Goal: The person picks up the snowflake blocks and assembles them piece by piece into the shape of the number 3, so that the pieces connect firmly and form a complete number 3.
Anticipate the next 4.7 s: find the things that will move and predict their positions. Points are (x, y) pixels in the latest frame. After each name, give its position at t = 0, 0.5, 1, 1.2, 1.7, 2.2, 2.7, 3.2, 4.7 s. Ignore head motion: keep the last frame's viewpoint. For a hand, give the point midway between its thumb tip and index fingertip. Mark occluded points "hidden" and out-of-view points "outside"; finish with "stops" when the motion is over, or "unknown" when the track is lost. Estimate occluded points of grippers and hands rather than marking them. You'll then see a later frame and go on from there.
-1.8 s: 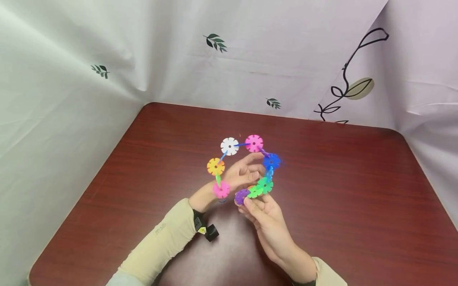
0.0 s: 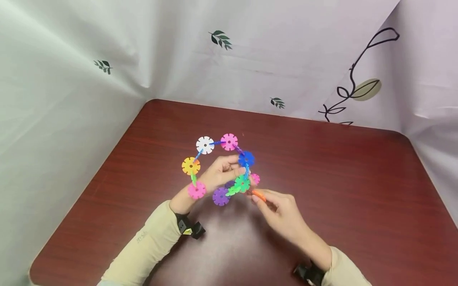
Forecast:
multicolored snowflake block chain: (243, 184) (251, 188) (256, 191) (251, 189) (244, 189) (245, 182) (250, 177) (250, 177) (258, 179)
orange snowflake block: (259, 195) (262, 199) (266, 203) (257, 202) (248, 201) (250, 193) (257, 189) (257, 189) (263, 191)
pink snowflake block: (255, 180) (255, 180) (255, 180) (255, 180) (255, 180) (261, 185) (261, 202) (262, 203) (265, 203)
left hand: (249, 171) (257, 177) (263, 181) (257, 180) (253, 182) (251, 172) (254, 168) (256, 166) (263, 175)
right hand: (247, 198) (251, 203) (252, 206) (247, 212) (255, 179) (256, 188) (256, 203) (256, 204) (265, 200)

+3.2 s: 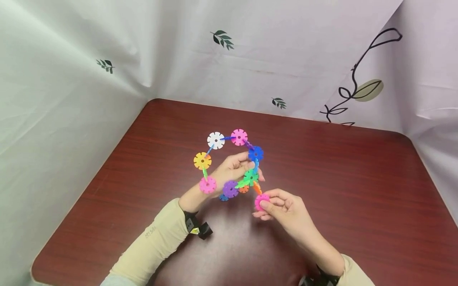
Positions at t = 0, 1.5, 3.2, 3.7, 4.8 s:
multicolored snowflake block chain: (251, 177) (259, 179) (241, 167) (246, 167) (255, 168)
orange snowflake block: (258, 189) (264, 191) (248, 177) (253, 177) (263, 176)
pink snowflake block: (263, 203) (266, 203) (254, 184) (259, 187) (272, 184)
orange snowflake block: (244, 189) hidden hidden (266, 197) (269, 198)
left hand: (257, 166) (264, 175) (249, 175) (254, 182) (265, 180)
right hand: (257, 204) (266, 200) (242, 197) (256, 202) (258, 202)

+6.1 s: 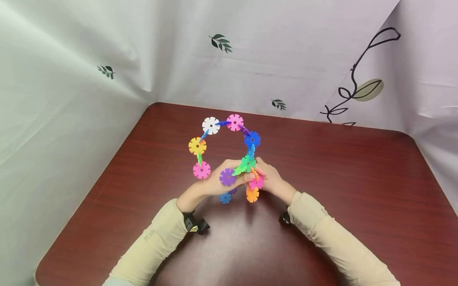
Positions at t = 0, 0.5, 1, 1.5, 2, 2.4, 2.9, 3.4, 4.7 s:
multicolored snowflake block chain: (248, 163) (240, 162) (244, 165) (251, 169) (237, 156) (226, 152) (227, 153) (226, 154) (234, 156)
orange snowflake block: (255, 174) (249, 169) (254, 173) (260, 177) (247, 164) (235, 157) (238, 158) (237, 159) (245, 161)
pink snowflake block: (256, 182) (252, 180) (260, 179) (267, 185) (253, 169) (242, 165) (245, 164) (245, 165) (254, 168)
orange snowflake block: (253, 193) (251, 191) (259, 191) (265, 197) (252, 180) (243, 176) (249, 175) (248, 176) (257, 179)
white snowflake block: hidden (260, 187) (256, 205) (261, 208) (249, 191) (242, 188) (249, 188) (248, 188) (256, 190)
red snowflake block: hidden hidden hidden hidden (238, 183) hidden hidden hidden (259, 201)
left hand: (259, 179) (254, 177) (258, 182) (263, 187) (250, 172) (244, 164) (246, 171) (244, 174) (254, 176)
right hand: (247, 177) (251, 194) (253, 214) (257, 214) (249, 187) (233, 178) unknown

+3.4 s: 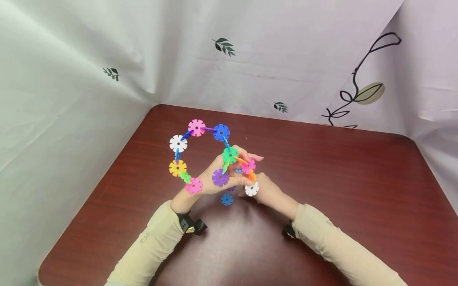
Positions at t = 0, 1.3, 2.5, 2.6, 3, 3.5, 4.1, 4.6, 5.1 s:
multicolored snowflake block chain: (230, 155) (238, 157) (235, 161) (237, 161) (231, 171) (235, 171) (238, 164) (232, 160) (232, 159)
orange snowflake block: (240, 160) (248, 162) (243, 171) (245, 171) (240, 179) (244, 178) (249, 170) (243, 166) (243, 165)
pink snowflake block: (248, 166) (257, 169) (247, 180) (249, 181) (248, 185) (252, 185) (256, 176) (252, 171) (251, 170)
orange snowflake block: (251, 176) (261, 180) (247, 191) (249, 192) (251, 196) (254, 194) (257, 187) (256, 183) (257, 181)
white snowflake block: (251, 188) (260, 191) (244, 203) (247, 204) (250, 208) (253, 203) (256, 197) (257, 194) (261, 194)
red snowflake block: hidden (263, 202) (243, 217) (246, 217) (250, 215) (253, 211) (253, 209) (260, 207) (268, 206)
left hand: (248, 175) (257, 176) (247, 182) (248, 183) (244, 195) (246, 194) (253, 189) (255, 181) (256, 180)
right hand: (237, 194) (254, 211) (251, 209) (245, 206) (238, 214) (239, 211) (242, 203) (248, 208) (252, 205)

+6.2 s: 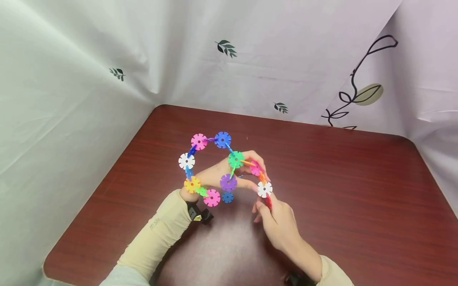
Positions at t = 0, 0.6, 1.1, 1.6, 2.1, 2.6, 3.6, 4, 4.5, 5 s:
multicolored snowflake block chain: (236, 160) (221, 153) (216, 152) (216, 151) (215, 151) (220, 151) (229, 153) (214, 147) (211, 149) (208, 146)
orange snowflake block: (247, 163) (232, 157) (227, 154) (227, 154) (226, 153) (231, 154) (240, 155) (226, 150) (222, 153) (220, 147)
pink snowflake block: (256, 168) (241, 162) (237, 159) (236, 158) (235, 157) (240, 158) (248, 160) (234, 154) (229, 158) (229, 151)
orange snowflake block: (263, 178) (248, 170) (242, 168) (243, 167) (242, 165) (247, 166) (256, 169) (240, 163) (235, 168) (236, 159)
white snowflake block: (265, 189) (248, 181) (244, 178) (245, 177) (244, 175) (249, 177) (255, 181) (242, 174) (235, 179) (239, 169)
red snowflake block: (269, 203) (251, 193) (247, 190) (247, 188) (246, 187) (251, 188) (255, 193) (243, 186) (236, 190) (241, 181)
light blue snowflake block: (227, 197) (227, 197) (227, 197) (232, 189) (254, 200) (252, 199) (255, 204) (241, 196) (231, 201) (240, 191)
light blue snowflake block: (236, 170) (236, 170) (236, 170) (236, 170) (236, 170) (236, 170) (236, 170) (236, 170) (243, 179) (249, 187)
left hand: (260, 182) (245, 174) (240, 170) (240, 167) (239, 167) (243, 170) (250, 173) (237, 166) (232, 171) (233, 163)
right hand: (255, 206) (255, 191) (222, 179) (223, 181) (250, 212) (247, 209) (251, 212) (244, 199) unknown

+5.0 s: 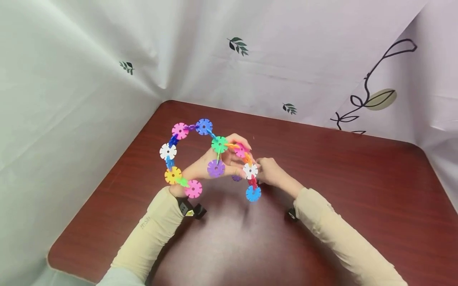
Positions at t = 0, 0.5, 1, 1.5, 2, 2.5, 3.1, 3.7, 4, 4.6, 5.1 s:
multicolored snowflake block chain: (220, 145) (229, 148) (231, 152) (239, 148) (265, 138) (269, 138) (262, 152) (235, 149) (245, 165) (249, 171) (253, 176)
orange snowflake block: (232, 146) (241, 146) (242, 149) (250, 152) (272, 146) (276, 146) (275, 157) (249, 147) (257, 161) (260, 166) (264, 169)
pink snowflake block: (241, 151) (252, 147) (252, 151) (259, 157) (278, 154) (282, 155) (285, 160) (259, 145) (268, 160) (268, 162) (271, 164)
orange snowflake block: (248, 159) (260, 153) (261, 156) (263, 167) (277, 164) (280, 166) (288, 173) (269, 155) (279, 167) (280, 167) (283, 168)
white snowflake block: (250, 170) (265, 163) (266, 165) (264, 178) (271, 173) (274, 175) (285, 184) (276, 165) (285, 178) stops
red snowflake block: (253, 182) (270, 173) (273, 174) (266, 191) (266, 182) (268, 183) (286, 196) (286, 207) (286, 192) (288, 188) (290, 188)
light blue snowflake block: (253, 193) (272, 182) (278, 181) (265, 199) (259, 189) (261, 189) (281, 209) (279, 218) (281, 206) (282, 202) (282, 200)
light blue snowflake block: (260, 188) (268, 198) (276, 195) (263, 209) (256, 196) (258, 194) (275, 205) (296, 219) (295, 206) (298, 202) (298, 202)
left hand: (244, 163) (258, 156) (260, 160) (265, 163) (276, 156) unknown
right hand: (253, 176) (265, 209) (274, 206) (260, 210) (251, 197) (253, 194) (280, 208) (278, 208) (283, 193) (289, 192) (293, 194)

